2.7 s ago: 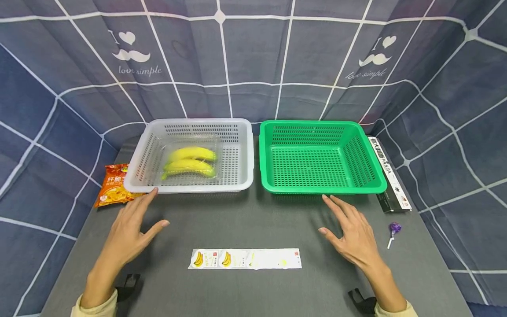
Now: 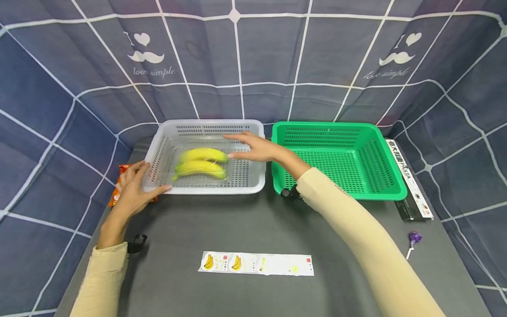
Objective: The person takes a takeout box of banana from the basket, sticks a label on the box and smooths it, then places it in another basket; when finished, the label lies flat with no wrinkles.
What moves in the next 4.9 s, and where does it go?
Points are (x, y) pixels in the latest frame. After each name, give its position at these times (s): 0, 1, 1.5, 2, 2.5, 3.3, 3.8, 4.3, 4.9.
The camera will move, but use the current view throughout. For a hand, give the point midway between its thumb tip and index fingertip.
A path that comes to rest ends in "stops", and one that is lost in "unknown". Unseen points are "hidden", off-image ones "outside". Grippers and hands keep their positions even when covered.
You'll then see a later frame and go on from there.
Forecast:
clear plastic box of bananas: (202, 160) (198, 161) (199, 161) (199, 161) (203, 159) (214, 152) (224, 156) (244, 167) (257, 186)
right hand: (223, 146) (213, 153) (213, 153) (213, 153) (218, 148) (239, 139) (254, 143) (277, 152) (293, 170)

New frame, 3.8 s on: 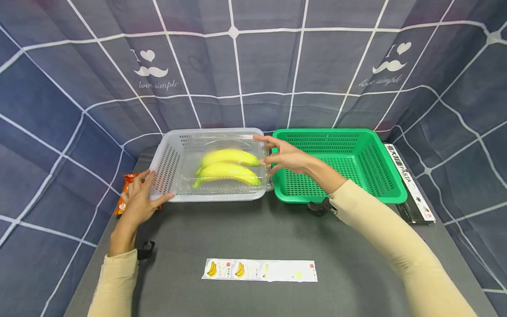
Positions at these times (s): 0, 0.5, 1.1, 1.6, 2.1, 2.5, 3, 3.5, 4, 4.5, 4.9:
clear plastic box of bananas: (226, 163) (245, 173) (258, 191) (266, 224) (270, 246) (271, 240) (271, 238) (270, 236) (270, 234) stops
left hand: (159, 183) (159, 183) (159, 182) (158, 181) (158, 181) (158, 181) (158, 181) (158, 181) (159, 182) (169, 196) (205, 250)
right hand: (254, 150) (277, 158) (292, 175) (304, 205) (303, 226) (303, 226) (302, 224) stops

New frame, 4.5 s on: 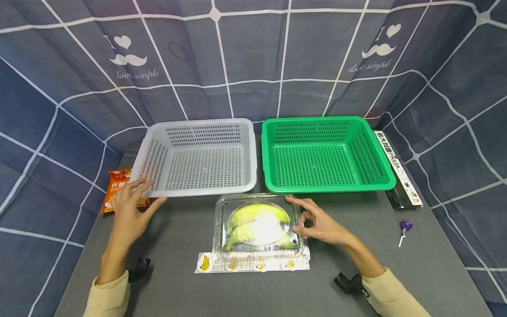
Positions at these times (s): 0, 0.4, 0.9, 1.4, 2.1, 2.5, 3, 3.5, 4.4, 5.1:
white strip of banana labels: (252, 262) (252, 262) (253, 261) (250, 269) (249, 277) (253, 270) (256, 254) (262, 242) (268, 216) (268, 190)
banana label sticker: (267, 262) (267, 262) (267, 262) (264, 266) (263, 272) (268, 272) hidden hidden (282, 218) (282, 199)
left hand: (155, 193) (195, 246) (208, 267) (205, 278) (205, 296) (211, 278) (217, 254) (226, 243) (229, 208) (217, 180)
right hand: (289, 216) (290, 214) (290, 214) (290, 215) (290, 216) (291, 216) (293, 218) (296, 217) (274, 224) (271, 198)

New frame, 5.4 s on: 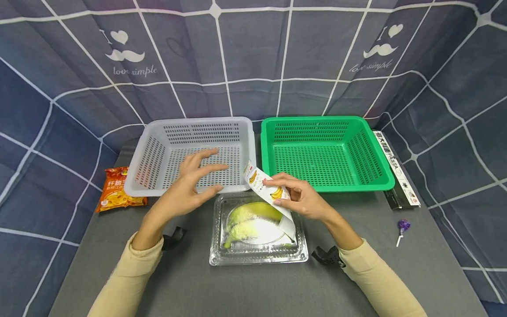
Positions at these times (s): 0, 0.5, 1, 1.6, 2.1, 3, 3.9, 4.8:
white strip of banana labels: (271, 188) (268, 182) (269, 179) (277, 177) stops
banana label sticker: (281, 197) (275, 194) (275, 192) (261, 197) (254, 228) (260, 220) stops
left hand: (224, 180) (256, 204) (258, 202) (241, 204) (239, 228) (252, 223) (257, 238) (257, 238)
right hand: (269, 195) (266, 190) (265, 186) (274, 182) stops

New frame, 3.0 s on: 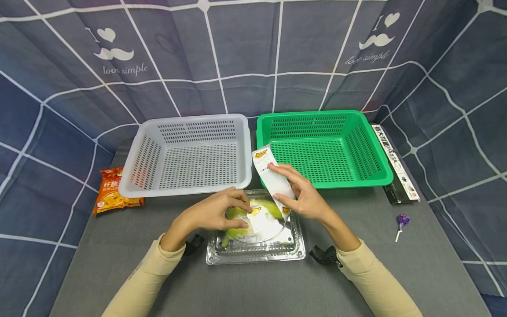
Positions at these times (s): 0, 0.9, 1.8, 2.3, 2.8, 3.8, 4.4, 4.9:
white strip of banana labels: (273, 176) (273, 176) (274, 177) (274, 177) (269, 183) (259, 220) (244, 242) (241, 256)
left hand: (248, 223) (254, 238) (253, 237) (249, 234) (236, 219) (228, 228) (209, 258) (204, 273)
right hand: (270, 183) (270, 182) (272, 183) (272, 184) (270, 195) (272, 227) (290, 230) (294, 232)

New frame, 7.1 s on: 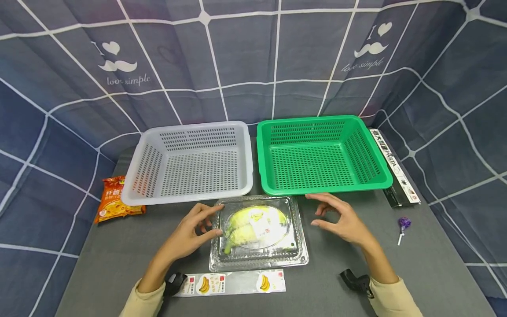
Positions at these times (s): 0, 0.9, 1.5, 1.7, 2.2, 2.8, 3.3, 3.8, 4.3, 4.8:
clear plastic box of bananas: (258, 231) (259, 231) (259, 230) (259, 231) (259, 235) (258, 241) (260, 212) (270, 181) (294, 144) (306, 143)
banana label sticker: (259, 223) (260, 224) (260, 224) (260, 224) (260, 229) (258, 235) (260, 206) (271, 173) (295, 134) (308, 134)
left hand: (218, 222) (220, 223) (218, 223) (218, 222) (219, 226) (209, 226) (208, 198) (223, 165) (254, 129) (271, 128)
right hand: (311, 212) (367, 162) (358, 168) stops

